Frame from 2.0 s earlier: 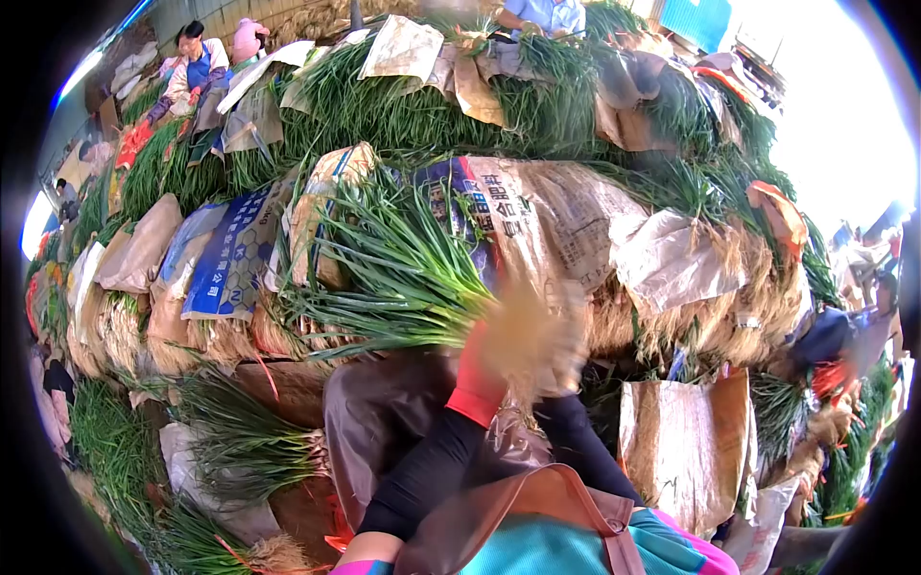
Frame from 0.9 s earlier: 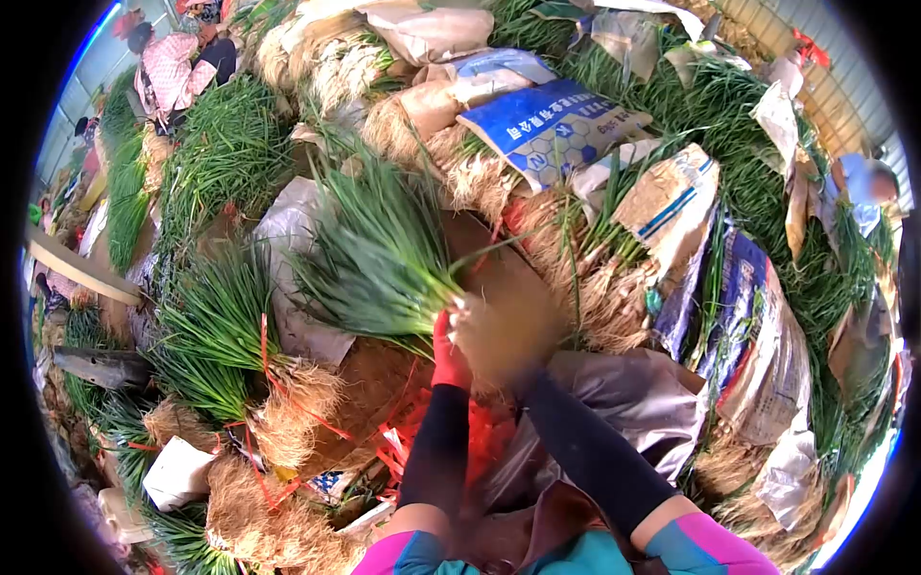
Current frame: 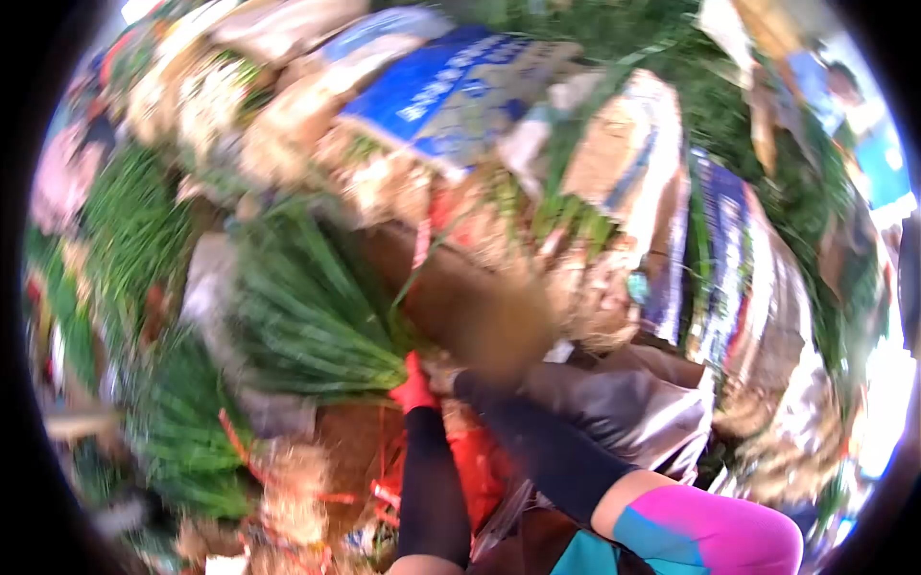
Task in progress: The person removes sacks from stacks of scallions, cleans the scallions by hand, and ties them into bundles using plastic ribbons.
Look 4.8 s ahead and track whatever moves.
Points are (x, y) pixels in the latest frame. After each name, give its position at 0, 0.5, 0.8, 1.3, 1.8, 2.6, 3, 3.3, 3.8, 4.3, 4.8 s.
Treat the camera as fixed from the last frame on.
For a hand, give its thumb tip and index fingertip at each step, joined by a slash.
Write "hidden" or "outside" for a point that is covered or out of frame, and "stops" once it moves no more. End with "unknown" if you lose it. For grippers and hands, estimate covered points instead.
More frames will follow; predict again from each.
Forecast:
large bunch of cleaned scallions: (324, 319) (349, 332) (402, 372) stops
small bunch of scallions: hidden (756, 247) (730, 257) (788, 357) (763, 424) (765, 436) (768, 405) (772, 404) (777, 384) (775, 434) (764, 464)
purple and beige printed sack: (748, 295) (748, 295) (748, 295) (748, 295) (748, 295) (748, 295) (748, 295) (748, 295) (748, 295) (750, 287) (773, 339)
left hand: (414, 354)/(397, 374) (412, 356)/(419, 372) (428, 400)/(432, 401) (744, 405)/(743, 404) (711, 463)/(712, 458) (718, 454)/(716, 465) (707, 459)/(702, 456) (738, 431)/(726, 433) (751, 380)/(754, 389) (729, 454)/(731, 448) (719, 477)/(728, 471)
right hand: (423, 381)/(415, 364) (659, 282)/(653, 248) (697, 339)/(701, 344) (748, 427)/(743, 420) (738, 438)/(723, 431) (744, 417)/(742, 416) (744, 412)/(725, 409) (747, 407)/(726, 404) (707, 457)/(707, 455) (794, 367)/(791, 366) (789, 447)/(790, 444)

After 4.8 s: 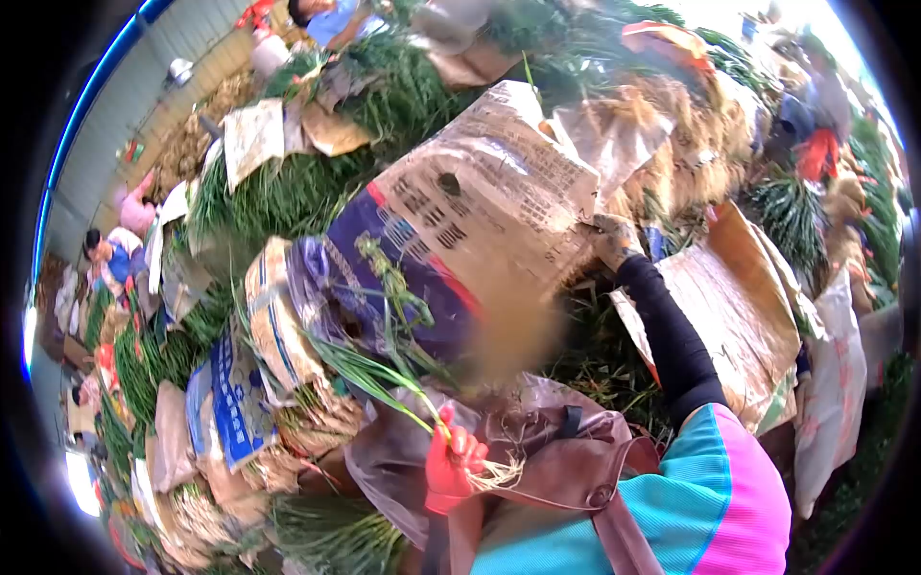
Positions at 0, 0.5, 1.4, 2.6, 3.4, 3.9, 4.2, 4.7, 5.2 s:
small bunch of scallions: (410, 402) (459, 400) (482, 356) (356, 366) (349, 319) (355, 321) (353, 320) (359, 296) (355, 300)
purple and beige printed sack: (453, 230) (662, 266) (734, 310) stops
beige sack holding loose scallions: hidden (446, 220) (446, 220) (446, 220) (431, 226) (428, 231) (424, 238) (421, 227) (427, 228)
left hand: (434, 429)/(449, 409) (466, 419)/(488, 400) (522, 386)/(530, 385) (388, 362)/(375, 346) (388, 318)/(379, 313) (390, 319)/(382, 319) (386, 316)/(382, 319) (385, 292)/(392, 297) (384, 297)/(390, 301)
right hand: (578, 230)/(584, 221) (825, 277)/(826, 270) (504, 360)/(525, 356) (558, 156)/(551, 154) (505, 177)/(518, 151) (428, 263)/(419, 246) (489, 199)/(509, 183) (430, 232)/(445, 201) (496, 151)/(502, 150)

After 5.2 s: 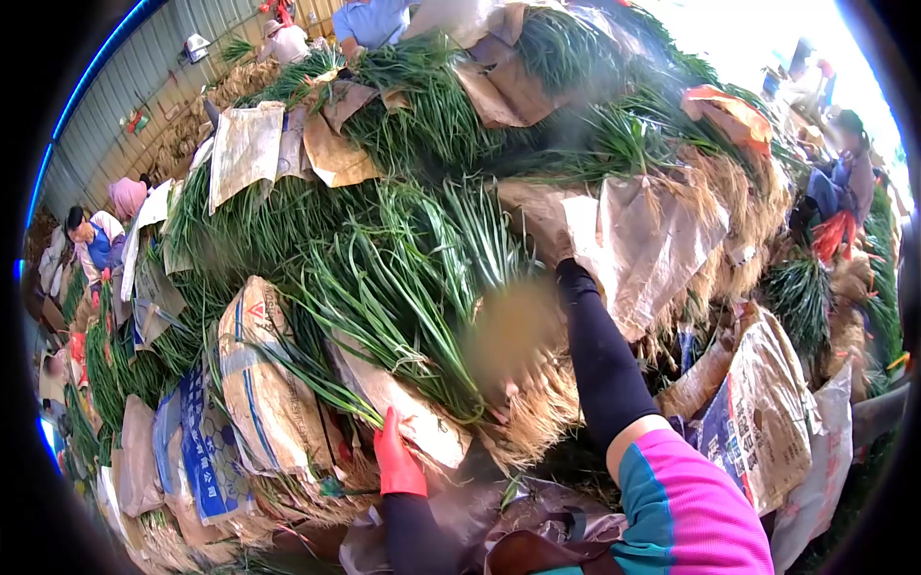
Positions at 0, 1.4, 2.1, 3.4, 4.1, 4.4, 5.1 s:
small bunch of scallions: (353, 405) (398, 276) (326, 344) (200, 486) (210, 459) (177, 420) (285, 396)
tan sack with blue-grey stripe: (271, 377) (271, 377) (271, 377) (271, 377) (353, 316) (315, 250) (524, 236)
beige sack holding loose scallions: (439, 302) (482, 227) (484, 256) (484, 256) (484, 256) (484, 256) hidden
white sack holding loose scallions: hidden hidden hidden hidden (281, 388) (278, 369) (403, 325)
left hand: (388, 408)/(395, 410) (458, 286)/(467, 297) (370, 375)/(362, 364) (218, 478)/(217, 471) (224, 445)/(235, 447) (195, 402)/(207, 414) (329, 408)/(335, 407)
right hand: (540, 229)/(545, 227) (588, 175)/(600, 161) (482, 316)/(475, 306) (286, 466)/(264, 441) (359, 356)/(365, 346) (335, 282)/(352, 263) (640, 278)/(633, 279)

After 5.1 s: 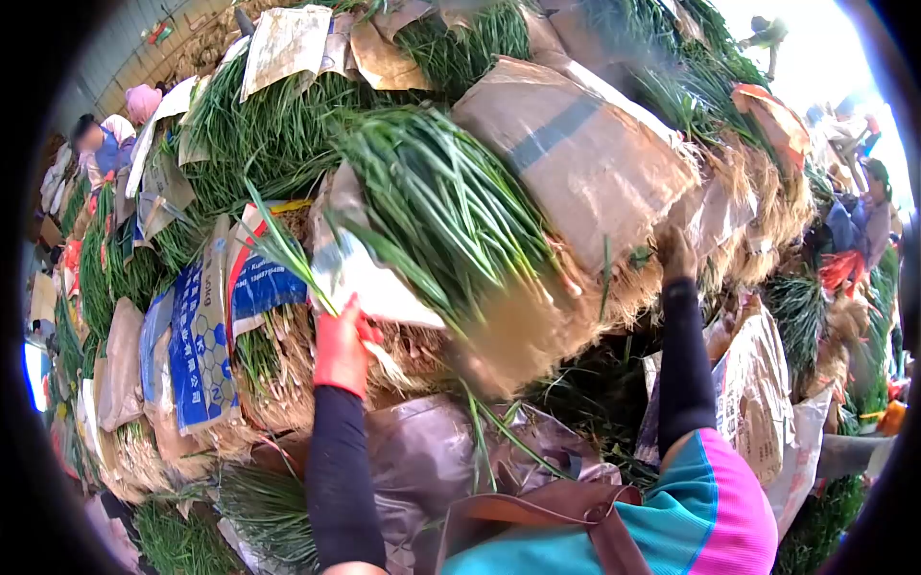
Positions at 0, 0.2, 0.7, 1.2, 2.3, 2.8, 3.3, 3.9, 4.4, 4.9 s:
small bunch of scallions: (307, 277) (296, 269) (361, 426) (435, 444) (425, 442) (393, 470) (408, 462) (457, 438) (439, 446) (449, 435)
left hand: (354, 295)/(359, 295) (335, 291)/(339, 299) (404, 436)/(415, 413) (466, 463)/(489, 455) (478, 468)/(477, 466) (421, 487)/(439, 470) (457, 474)/(458, 447) (489, 457)/(502, 452) (481, 457)/(473, 429) (478, 447)/(495, 447)
right hand: (674, 230)/(666, 229) (607, 331)/(604, 317) (457, 374)/(470, 367) (467, 443)/(460, 419) (462, 433)/(466, 416) (601, 429)/(607, 423) (496, 431)/(503, 410) (497, 429)/(491, 417) (540, 396)/(548, 391) (525, 453)/(527, 447)

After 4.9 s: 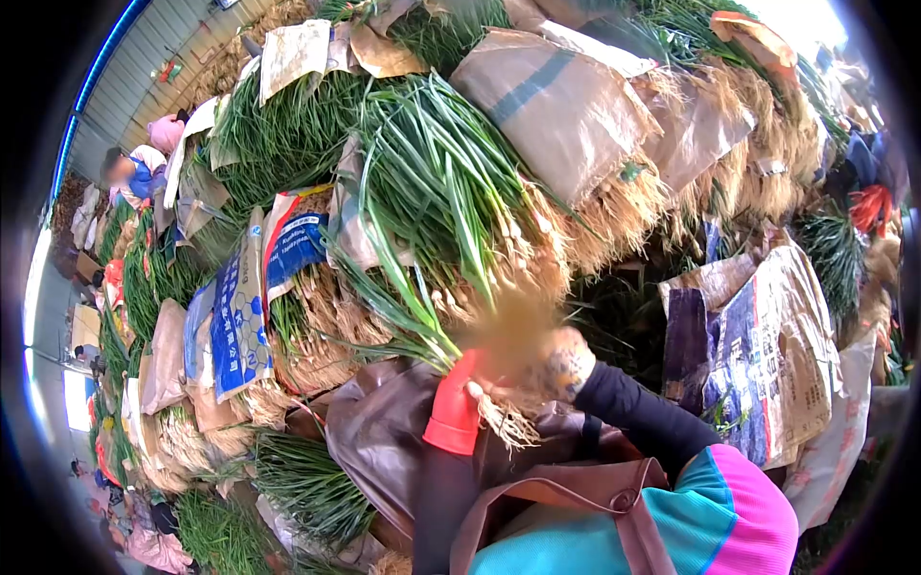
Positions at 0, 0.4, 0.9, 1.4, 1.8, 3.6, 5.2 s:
small bunch of scallions: (439, 342) (440, 353) (432, 357) (418, 359) (430, 347) (416, 336) (412, 402)
left hand: (469, 356)/(486, 356) (470, 359)/(483, 369) (463, 372)/(475, 377) (443, 365)/(441, 333) (469, 347)/(478, 335) (436, 365)/(450, 364) (447, 413)/(441, 384)
right hand: (514, 358)/(517, 353) (481, 348)/(485, 338) (479, 337)/(477, 332) (533, 325)/(539, 324) (508, 352)/(506, 337) (509, 340)/(512, 338) (603, 332)/(606, 320)

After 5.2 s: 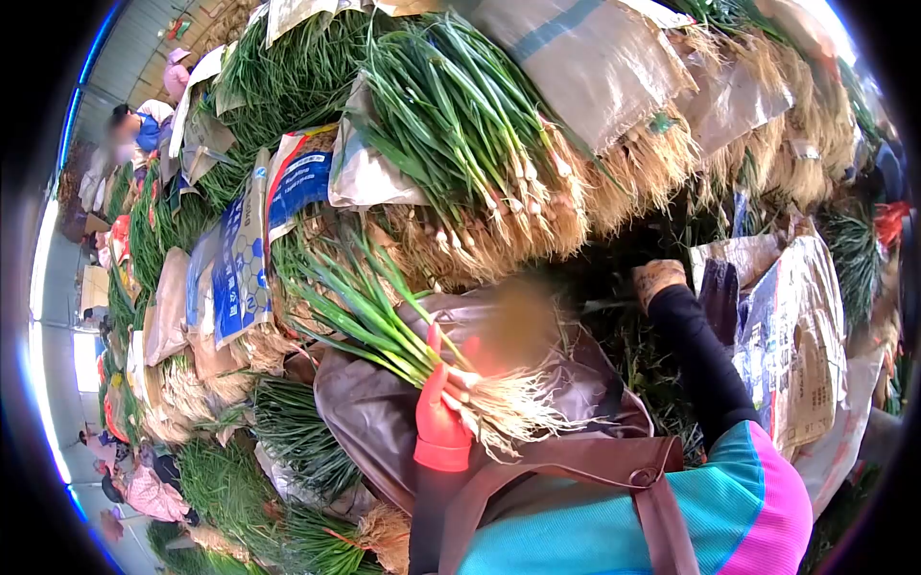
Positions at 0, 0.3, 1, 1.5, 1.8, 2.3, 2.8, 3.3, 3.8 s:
small bunch of scallions: (403, 352) (427, 361) (396, 224) (406, 268) (437, 259) (428, 255) (438, 266) (427, 279) (421, 298)
left hand: (439, 367)/(437, 334) (473, 390)/(488, 360) (448, 347)/(446, 310) (456, 296)/(471, 310) (477, 284)/(484, 300) (457, 291)/(468, 249) (476, 293)/(482, 287) (459, 296)/(465, 263) (469, 327)/(478, 313)
right hand: (619, 292)/(623, 279) (475, 334)/(435, 317) (416, 279)/(381, 278) (522, 185)/(539, 178) (530, 310)/(524, 290) (518, 182)/(531, 187) (511, 253)/(518, 207) (486, 283)/(479, 284) (467, 282)/(456, 283)

